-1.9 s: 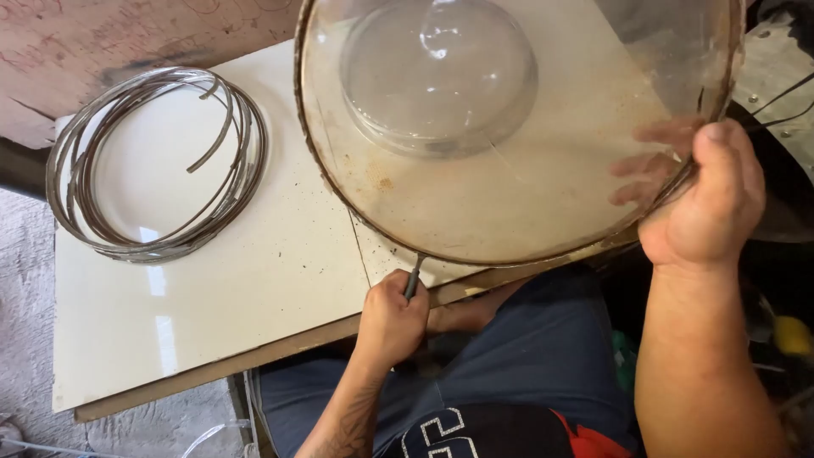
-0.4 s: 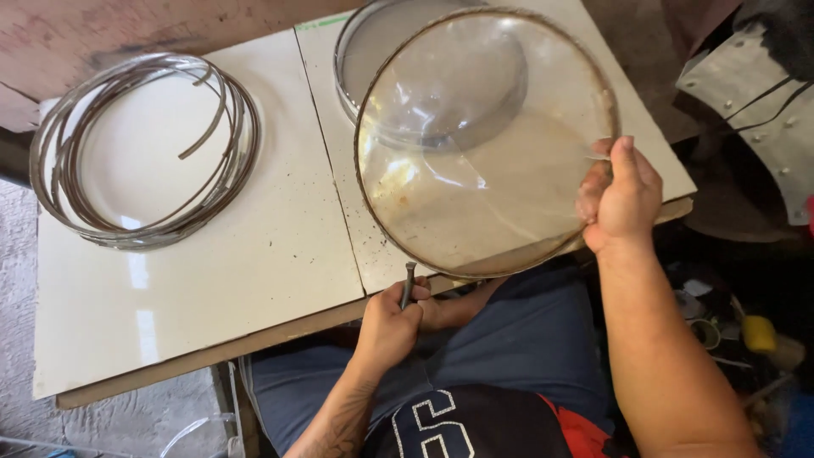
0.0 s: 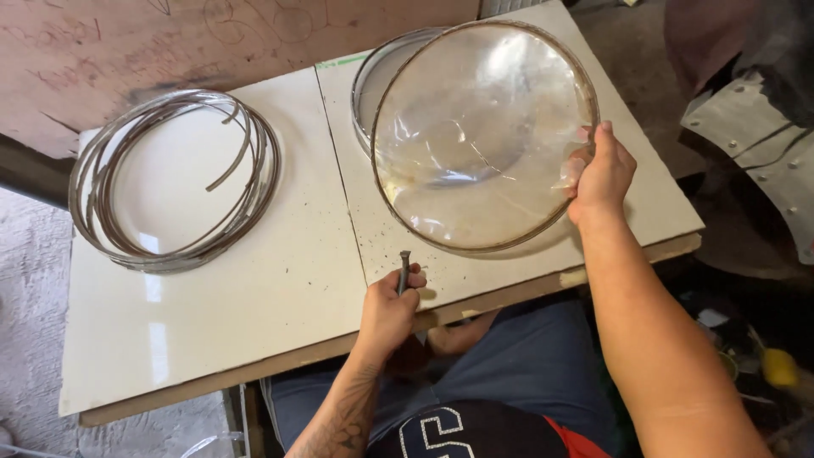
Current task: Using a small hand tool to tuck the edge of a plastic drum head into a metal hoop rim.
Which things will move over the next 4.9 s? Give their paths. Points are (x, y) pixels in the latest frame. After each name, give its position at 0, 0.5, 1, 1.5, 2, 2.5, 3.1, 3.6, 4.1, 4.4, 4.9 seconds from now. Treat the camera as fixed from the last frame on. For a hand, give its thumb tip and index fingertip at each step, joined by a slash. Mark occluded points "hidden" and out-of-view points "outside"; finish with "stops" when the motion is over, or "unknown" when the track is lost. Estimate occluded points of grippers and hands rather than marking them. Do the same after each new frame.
clear drum head with rusty metal hoop: (483, 136) (468, 152) (457, 154) (441, 146) (436, 148) (448, 109) (498, 68) (490, 38) outside (493, 0) (470, 30)
small dark metal hand tool: (403, 274) (407, 238) (388, 226) (392, 223) (370, 261) (376, 271) (415, 265) (408, 246) (413, 221) (416, 213) (409, 208)
left hand: (412, 299)/(427, 285) (418, 258)/(431, 250) (403, 246)/(414, 239) (409, 239)/(418, 236) (381, 280)/(393, 273) (379, 289)/(395, 284) (409, 294)/(427, 278) (404, 266)/(424, 259) (411, 237)/(416, 252) (412, 230)/(416, 245) (410, 226)/(414, 239)
right hand: (607, 122)/(581, 133) (590, 134)/(573, 151) (537, 184)/(550, 194) (527, 175)/(513, 181) (476, 182)/(480, 193) (471, 190)/(476, 181) (532, 216)/(543, 197) (526, 204)/(535, 186) (527, 185)/(520, 176) (537, 141)/(531, 133) (522, 144)/(516, 137)

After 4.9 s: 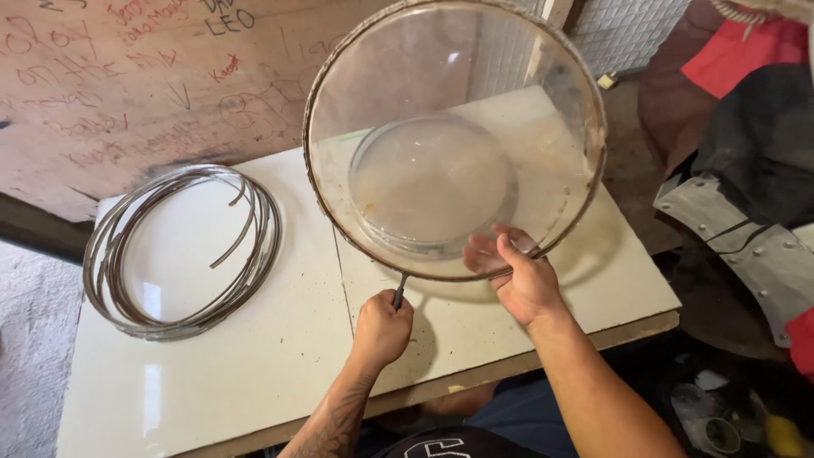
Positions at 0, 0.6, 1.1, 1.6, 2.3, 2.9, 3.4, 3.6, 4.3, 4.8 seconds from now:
clear drum head with rusty metal hoop: (454, 139) (461, 154) (465, 143) (460, 137) (475, 140) (469, 134) (451, 136) (448, 132) (472, 145) (468, 143)
small dark metal hand tool: (399, 293) (389, 309) (390, 314) (394, 316) (397, 314) (396, 312) (393, 310) (386, 305) (395, 309) (404, 308)
left hand: (400, 310)/(404, 322) (383, 337)/(403, 324) (384, 347)/(407, 335) (387, 346)/(409, 336) (391, 343)/(414, 330) (392, 327)/(395, 345) (390, 325)/(391, 339) (383, 322)/(386, 336) (392, 329)/(406, 324) (400, 330)/(416, 328)
right hand: (503, 238)/(498, 229) (502, 250)/(498, 237) (502, 268)/(495, 254) (497, 283)/(487, 271) (509, 272)/(504, 257) (500, 282)/(491, 268) (496, 247)/(492, 238) (493, 263)/(496, 235) (606, 210)/(576, 224) (607, 215)/(575, 228)

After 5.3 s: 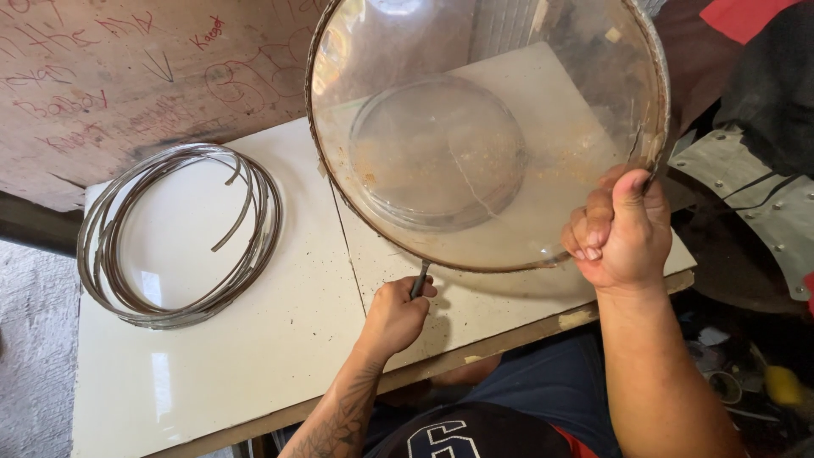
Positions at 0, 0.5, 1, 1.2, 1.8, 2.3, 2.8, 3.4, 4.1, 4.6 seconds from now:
clear drum head with rusty metal hoop: (486, 102) (494, 100) (491, 100) (487, 109) (473, 137) (476, 143) (479, 111) (485, 108) stops
small dark metal hand tool: (420, 280) (418, 279) (417, 280) (416, 283) (407, 288) (412, 292) (407, 292) (411, 297) stops
left hand: (416, 301)/(433, 293) (416, 299)/(431, 301) (412, 298)/(409, 309) (413, 296)/(403, 310) (402, 304)/(403, 317) (406, 311)/(400, 321) (414, 299)/(405, 321) (409, 324)/(426, 301) (413, 321)/(430, 308) (413, 308)/(406, 323)
right hand: (642, 174)/(604, 188) (647, 173)/(610, 187) (649, 175)/(615, 199) (643, 161)/(611, 179) (616, 167)/(600, 155) (627, 144)/(600, 160) (651, 114)/(622, 129) (674, 126)/(637, 144) (683, 133)/(642, 149) (677, 148)/(637, 161)

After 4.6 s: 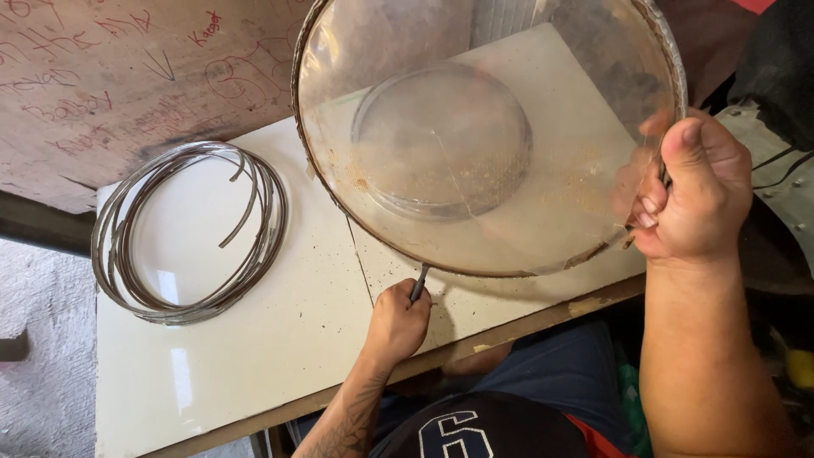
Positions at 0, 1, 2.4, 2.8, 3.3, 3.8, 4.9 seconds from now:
clear drum head with rusty metal hoop: (487, 89) (499, 74) (498, 90) (489, 80) stops
small dark metal hand tool: (418, 285) (422, 284) (420, 284) (422, 281) (425, 284) (424, 282) (438, 287)
left hand: (420, 297)/(413, 312) (421, 307)/(434, 283) (419, 296)/(410, 312) (421, 303)/(437, 293) (424, 306)/(440, 294) (424, 295)/(417, 309) (433, 313)/(451, 299)
right hand: (686, 121)/(645, 137) (713, 118)/(666, 137) (702, 101)/(658, 125) (697, 126)/(649, 145) (700, 136)/(651, 152) (704, 145)/(664, 176) (698, 137)/(655, 163)

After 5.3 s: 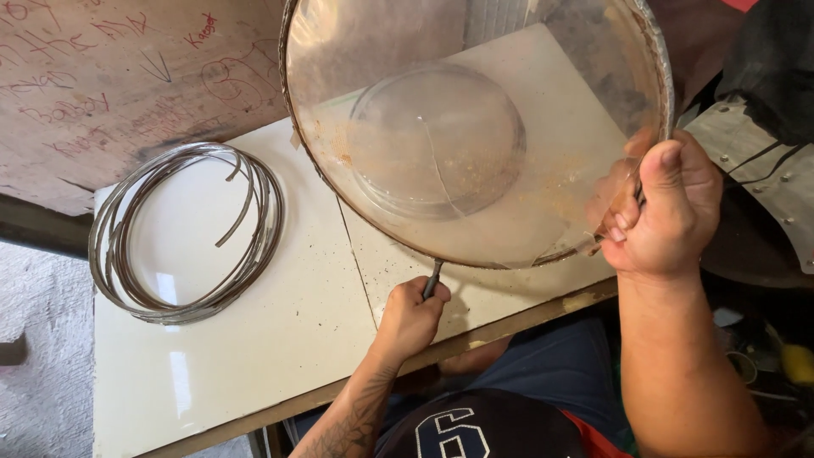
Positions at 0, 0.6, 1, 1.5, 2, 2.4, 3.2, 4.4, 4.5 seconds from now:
clear drum head with rusty metal hoop: (476, 79) (485, 95) (466, 130) (497, 144) (498, 138) (501, 137) (499, 140) stops
small dark metal hand tool: (432, 281) (422, 283) (404, 283) (410, 288) stops
left hand: (435, 298)/(446, 304) (422, 295)/(412, 310) (399, 302)/(393, 311) (404, 309)/(396, 319) (411, 312)/(423, 310) (411, 310)/(422, 307) (408, 310)/(418, 308) (413, 306)/(413, 319) (413, 307)/(417, 316)
right hand: (669, 146)/(629, 163) (662, 122)/(629, 140) (600, 155)/(582, 175) (647, 133)/(620, 149) (653, 129)/(622, 147) (655, 129)/(626, 148) (654, 133)/(625, 151) (656, 143)/(627, 159) (655, 144)/(625, 159)

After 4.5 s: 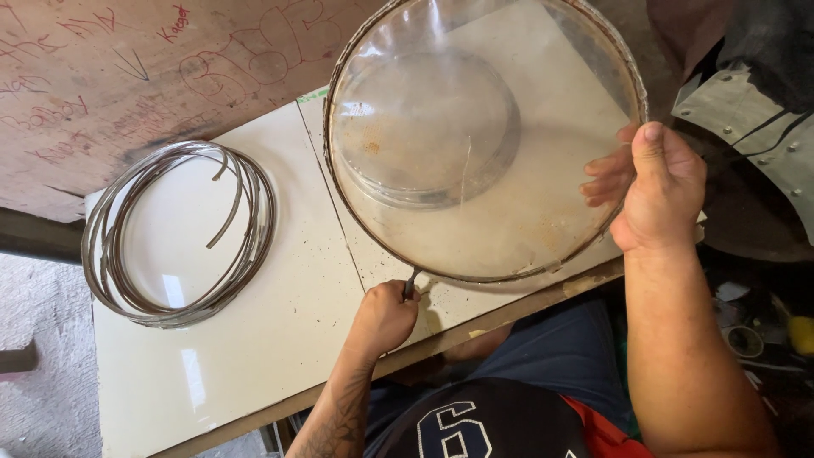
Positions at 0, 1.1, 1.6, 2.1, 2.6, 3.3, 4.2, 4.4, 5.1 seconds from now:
clear drum head with rusty metal hoop: (485, 130) (485, 116) (490, 99) (488, 96) (489, 96) (487, 97) (479, 101) (479, 108) (487, 92)
left hand: (409, 299)/(414, 308) (415, 288)/(415, 304) (414, 300)/(425, 296) (412, 299)/(427, 293) (411, 303)/(427, 295) (409, 307)/(425, 298) (409, 294)/(401, 305) (409, 294)/(399, 307) (418, 299)/(429, 292)
right hand: (651, 120)/(620, 138) (656, 107)/(619, 129) (672, 108)/(632, 127) (674, 111)/(633, 130) (679, 111)/(634, 133) (680, 112)/(636, 133) (668, 119)/(625, 139) (657, 103)/(619, 126) (674, 117)/(630, 133)

